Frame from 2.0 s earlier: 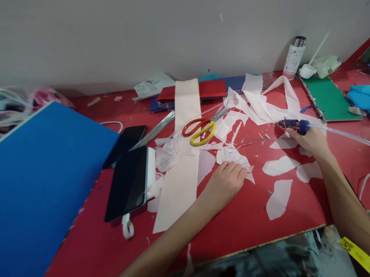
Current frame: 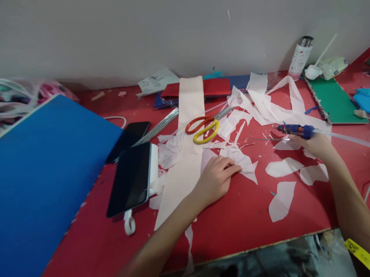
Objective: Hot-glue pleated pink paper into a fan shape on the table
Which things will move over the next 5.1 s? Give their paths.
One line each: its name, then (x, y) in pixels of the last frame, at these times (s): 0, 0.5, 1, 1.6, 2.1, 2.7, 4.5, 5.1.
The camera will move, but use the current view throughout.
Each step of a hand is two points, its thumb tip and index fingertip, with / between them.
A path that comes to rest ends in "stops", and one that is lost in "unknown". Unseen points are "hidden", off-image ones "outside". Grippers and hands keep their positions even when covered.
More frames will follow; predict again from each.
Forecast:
blue hot glue gun: (299, 131) (296, 153) (281, 169) (277, 171) (278, 170) (282, 170) (301, 144) (288, 135)
left hand: (228, 170)/(240, 171) (225, 170)/(240, 171) (225, 171)/(240, 171) (225, 171)/(240, 171) (225, 170)/(240, 171) (226, 170)/(240, 171) (231, 175)/(246, 175) (234, 182)/(250, 179)
right hand: (288, 136)/(293, 137) (288, 167)/(287, 162) (272, 182)/(278, 177) (267, 182)/(283, 178) (268, 182)/(283, 177) (272, 181)/(284, 179) (292, 151)/(294, 150) (279, 141)/(281, 142)

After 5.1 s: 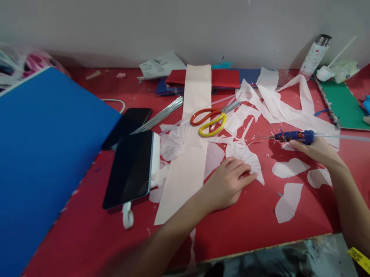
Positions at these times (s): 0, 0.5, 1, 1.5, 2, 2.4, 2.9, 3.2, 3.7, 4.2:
blue hot glue gun: (297, 136) (297, 137) (297, 137) (298, 138) (298, 138) (298, 138) (299, 137) (299, 136) (309, 129) (307, 129)
pleated pink paper fan: (245, 158) (245, 157) (245, 158) (245, 158) (245, 156) (246, 158) (246, 158) (234, 149) (205, 139) hidden
left hand: (241, 180)/(257, 177) (242, 180)/(259, 176) (241, 179)/(257, 174) (229, 152)/(227, 152) (232, 150)/(224, 159) (241, 158)/(233, 167) (240, 156)/(236, 162) (225, 145)/(228, 144) (198, 134)/(200, 132) unknown
right hand: (288, 142)/(288, 143) (288, 142)/(289, 143) (288, 143)/(288, 143) (288, 143)/(290, 145) (288, 142)/(291, 146) (289, 142)/(290, 144) (290, 142)/(291, 144) (289, 141)/(290, 143) (299, 132)/(299, 137) (298, 135)/(301, 137)

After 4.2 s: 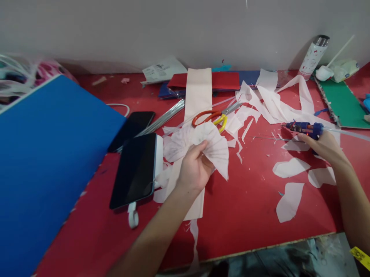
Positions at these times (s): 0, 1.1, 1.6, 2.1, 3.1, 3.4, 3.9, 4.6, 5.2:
blue hot glue gun: (307, 129) (318, 113) (316, 114) (312, 111) stops
pleated pink paper fan: hidden (225, 150) (227, 150) (227, 151) (234, 151) (238, 152) (243, 161) (226, 145) (223, 145)
right hand: (298, 135)/(302, 136) (311, 118)/(319, 126) (311, 121)/(317, 126) (309, 119)/(313, 121) (326, 136)/(335, 125) (269, 166)/(268, 164) (248, 146)/(248, 150) (233, 166)/(241, 177) (234, 167)/(242, 177)

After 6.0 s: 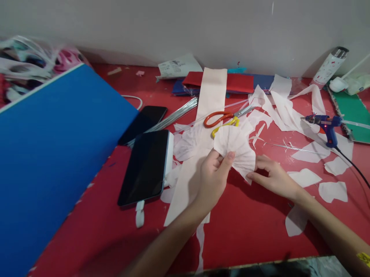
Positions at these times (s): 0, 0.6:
pleated pink paper fan: (236, 148) (245, 157)
left hand: (234, 151)/(231, 161) (239, 157)/(236, 165)
right hand: (247, 176)/(251, 184) (254, 165)/(265, 174)

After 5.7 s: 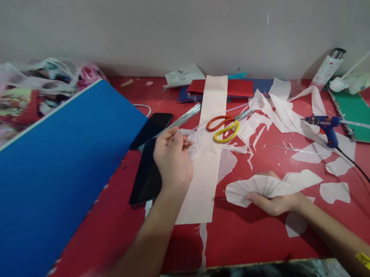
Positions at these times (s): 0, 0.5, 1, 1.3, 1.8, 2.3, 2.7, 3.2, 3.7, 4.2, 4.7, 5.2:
pleated pink paper fan: (258, 187) (283, 169) (311, 156) (283, 163) (275, 168) (275, 169) (280, 168) (259, 180) (258, 179) (257, 182) (254, 188) (253, 188)
left hand: (180, 134)/(176, 131) (180, 137)/(178, 134) (194, 137)/(197, 133) (221, 147)/(232, 144) (242, 163)/(242, 169) (237, 160)/(236, 169) (199, 140)/(206, 149) (242, 167)/(248, 168) (246, 170)/(244, 178) (218, 145)/(219, 156) (255, 174)/(250, 183) (250, 169)/(248, 179)
right hand: (250, 197)/(246, 202) (268, 176)/(267, 194) (286, 162)/(287, 179) (269, 166)/(274, 181) (260, 172)/(252, 179) (258, 173)/(250, 175) (262, 174)/(262, 185) (250, 189)/(249, 195) (250, 189)/(249, 195) (249, 192)/(247, 200) (250, 200)/(253, 199) (249, 201)/(250, 199)

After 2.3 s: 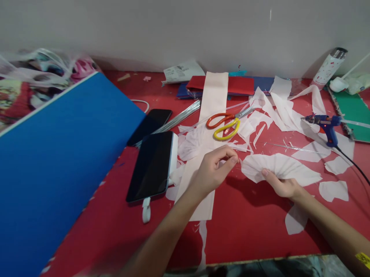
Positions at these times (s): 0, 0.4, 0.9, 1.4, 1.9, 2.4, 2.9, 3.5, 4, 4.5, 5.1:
pleated pink paper fan: (276, 167) (280, 166) (259, 177) (259, 177) (258, 179) (254, 186) stops
left hand: (237, 157)/(236, 166) (199, 136)/(206, 146) (243, 164)/(248, 166) (247, 168)/(245, 176) (218, 142)/(219, 153) (256, 171)/(251, 180) (251, 166)/(249, 177) (209, 137)/(211, 146) (249, 166)/(251, 173) (243, 164)/(241, 172) (253, 172)/(254, 172)
right hand: (259, 171)/(250, 173) (262, 171)/(262, 183) (250, 186)/(249, 193) (250, 187)/(249, 193) (249, 189)/(247, 197) (250, 198)/(253, 197) (249, 198)/(251, 196) (249, 199)/(243, 202) (249, 199)/(247, 200) (250, 200)/(244, 201) (249, 199)/(252, 200)

